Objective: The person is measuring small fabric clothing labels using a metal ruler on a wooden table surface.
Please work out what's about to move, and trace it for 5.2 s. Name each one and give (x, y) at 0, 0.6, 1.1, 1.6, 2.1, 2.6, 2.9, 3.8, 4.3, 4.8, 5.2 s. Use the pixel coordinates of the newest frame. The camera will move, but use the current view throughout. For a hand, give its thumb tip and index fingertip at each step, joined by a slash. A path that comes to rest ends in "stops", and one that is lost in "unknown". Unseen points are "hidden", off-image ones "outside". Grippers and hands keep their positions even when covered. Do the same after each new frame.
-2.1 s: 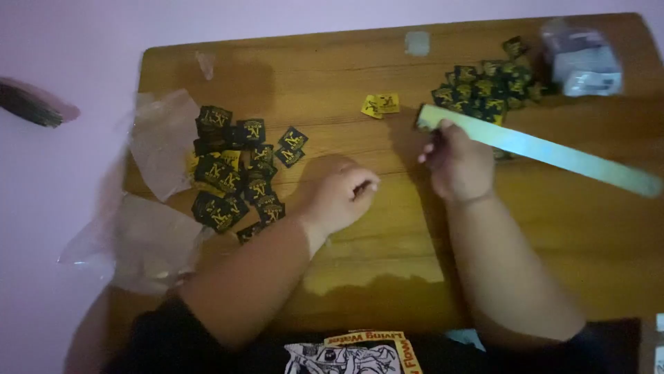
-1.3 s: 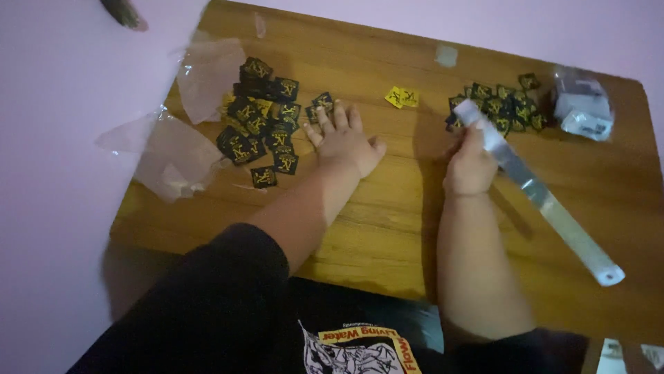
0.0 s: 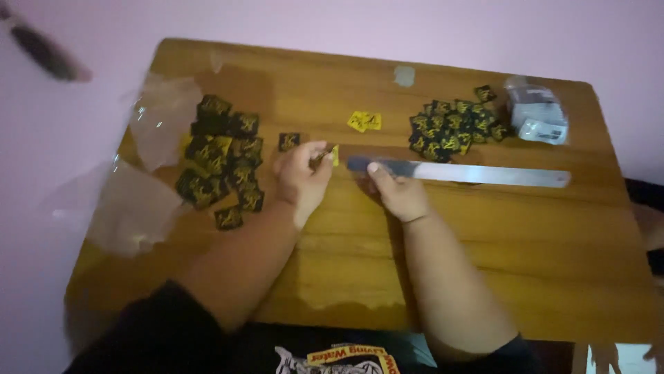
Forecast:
metal ruler: (459, 171) (454, 181) (437, 179) (437, 177) (425, 172) (469, 175) (441, 174) (465, 177) (453, 172) (464, 152) (451, 172)
black and yellow fabric label: (332, 156) (335, 154) (344, 149) (348, 151) (354, 155) (349, 162) (353, 167) (358, 171) (356, 169) (359, 176) (360, 157)
left hand: (328, 161)/(323, 150) (321, 146)/(330, 145) (340, 161)/(339, 146) (345, 168)/(344, 166) (356, 181)/(355, 152) (351, 165)/(350, 149) (351, 164)/(352, 154) (352, 167)/(355, 163) (351, 167)/(353, 160) (354, 171)/(359, 161) (350, 165)/(353, 151)
right hand: (368, 167)/(375, 189) (378, 161)/(373, 165) (370, 167)/(364, 166) (375, 165)/(363, 153) (379, 160)/(374, 141) (369, 166)/(373, 149) (369, 173)/(374, 161) (371, 170)/(372, 170) (368, 164)/(368, 171) (366, 174)/(367, 165) (379, 170)/(374, 174)

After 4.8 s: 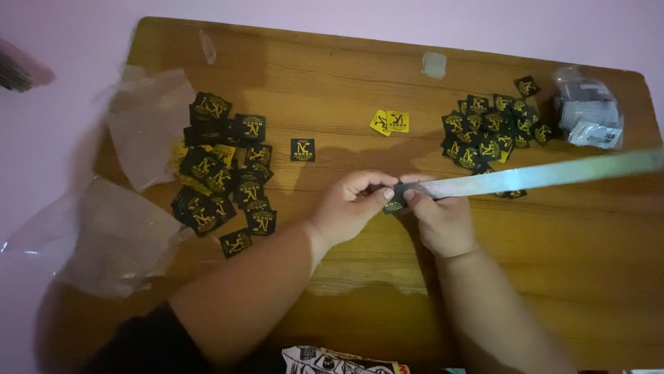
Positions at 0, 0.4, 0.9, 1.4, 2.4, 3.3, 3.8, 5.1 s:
metal ruler: (531, 177) (508, 197) (522, 207) (523, 205) (524, 196) (511, 208) (518, 207) (544, 200)
black and yellow fabric label: (396, 198) (395, 174) (395, 185) (394, 187) (394, 185) (393, 183) (403, 178) hidden
black and yellow fabric label: (303, 150) (303, 150) (303, 150) (303, 150) (303, 150) (303, 150) (303, 150) (372, 177)
left hand: (389, 193)/(395, 180) (384, 185)/(386, 166) (386, 185)/(388, 175) (386, 189)/(389, 176) (386, 189)/(386, 180) (383, 185)/(384, 177) (389, 191)/(386, 175) (371, 182)/(375, 166)
right hand: (402, 194)/(403, 183) (416, 188)/(410, 192) (404, 187)/(404, 174) (406, 185)/(406, 173) (406, 188)/(404, 181) (410, 192)/(408, 190) (411, 174)/(412, 186) (422, 193)/(418, 201)

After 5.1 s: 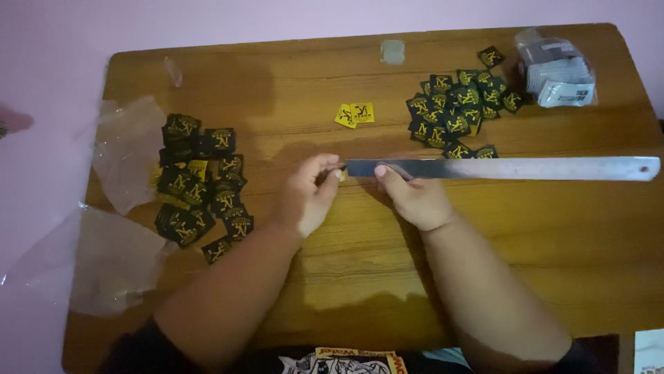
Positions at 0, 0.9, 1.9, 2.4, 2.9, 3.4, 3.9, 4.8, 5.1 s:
metal ruler: (503, 168) (463, 165) (485, 168) (479, 164) (489, 165) (478, 161) (487, 148) (487, 167) (488, 164)
black and yellow fabric label: (341, 171) (337, 161) (349, 166) (354, 174) (356, 182) (357, 183) (357, 187) (356, 172) (357, 175)
left hand: (336, 175)/(338, 160) (325, 165)/(330, 160) (342, 179)/(339, 152) (349, 179)/(352, 169) (345, 176)/(349, 170) (346, 176)/(349, 169) (344, 177)/(352, 168) (350, 179)/(351, 167) (349, 180)/(348, 164)
right hand: (386, 179)/(385, 187) (391, 168)/(387, 176) (371, 182)/(371, 176) (373, 174)/(370, 185) (374, 176)/(372, 182) (372, 175)/(371, 185) (367, 181)/(367, 181) (374, 175)/(369, 159) (380, 176)/(375, 174)

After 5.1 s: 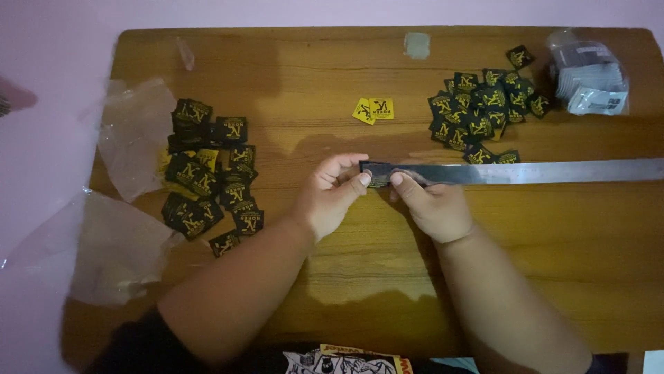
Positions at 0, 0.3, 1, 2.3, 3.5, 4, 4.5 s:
metal ruler: (519, 172) (516, 170) (502, 168) (488, 162) (508, 173) (508, 172) (499, 171)
black and yellow fabric label: (376, 175) (376, 175) (377, 177) (371, 166) (379, 183) (378, 183) (362, 173)
left hand: (368, 179)/(367, 162) (365, 175)/(364, 165) (366, 177)/(367, 166) (365, 176)/(362, 166) (370, 181)/(372, 174) (369, 181)/(369, 172) (353, 171)/(358, 164)
right hand: (400, 177)/(394, 174) (400, 182)/(394, 187) (395, 176)/(395, 182) (380, 172)/(376, 170) (396, 177)/(395, 181) (395, 178)/(394, 183) (388, 181)/(385, 183)

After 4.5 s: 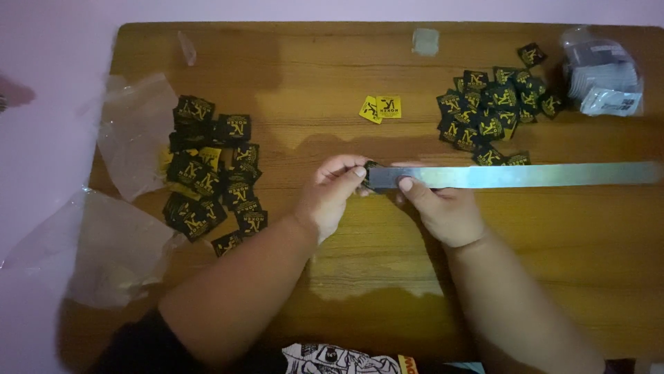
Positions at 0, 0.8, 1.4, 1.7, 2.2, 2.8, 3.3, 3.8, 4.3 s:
metal ruler: (515, 176) (507, 178) (531, 169) (612, 181) (599, 163) (606, 152) (586, 148) (588, 143) (511, 149)
black and yellow fabric label: (370, 175) (386, 175) (395, 166) hidden hidden hidden hidden hidden hidden
black and yellow fabric label: (227, 244) (227, 244) (227, 244) (227, 244) (227, 244) (230, 239) (232, 235) (258, 201) (380, 198)
clear plastic strip: hidden hidden hidden hidden hidden hidden hidden (284, 242) (327, 242)
left hand: (361, 173)/(366, 165) (371, 176)/(375, 166) (374, 182)/(377, 165) (395, 225)/(403, 218) (406, 239)/(389, 239) (283, 268)/(264, 254) (227, 264)/(221, 258) (280, 229)/(277, 233) (406, 224)/(386, 233)
right hand: (398, 183)/(394, 186) (408, 173)/(400, 185) (413, 167)/(405, 173) (514, 120)/(508, 130) (531, 119)/(522, 123) (488, 144)/(505, 103) (466, 149)/(467, 129) (452, 160)/(449, 144) (432, 223)/(410, 217)

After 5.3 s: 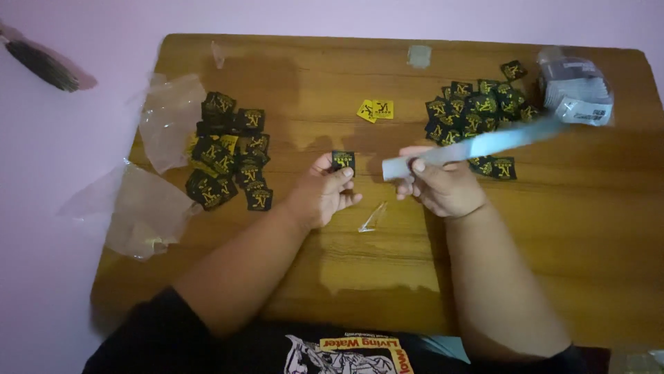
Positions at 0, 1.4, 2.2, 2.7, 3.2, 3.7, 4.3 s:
metal ruler: (477, 146) (480, 141) (473, 138) (475, 140) (478, 128) (482, 147) (475, 153)
black and yellow fabric label: (343, 162) (372, 179) (378, 180) (381, 184) (387, 198) (382, 184) (380, 180)
left hand: (354, 174)/(347, 164) (360, 183)/(368, 175) (363, 180)/(368, 170) (364, 181)/(368, 174) (362, 184)/(369, 182) (360, 187)/(362, 167) (361, 183)/(366, 171)
right hand: (414, 166)/(401, 150) (386, 172)/(382, 170) (385, 163)/(385, 173) (387, 164)/(387, 176) (384, 182)/(384, 180) (390, 171)/(387, 173) (389, 173)/(384, 166)

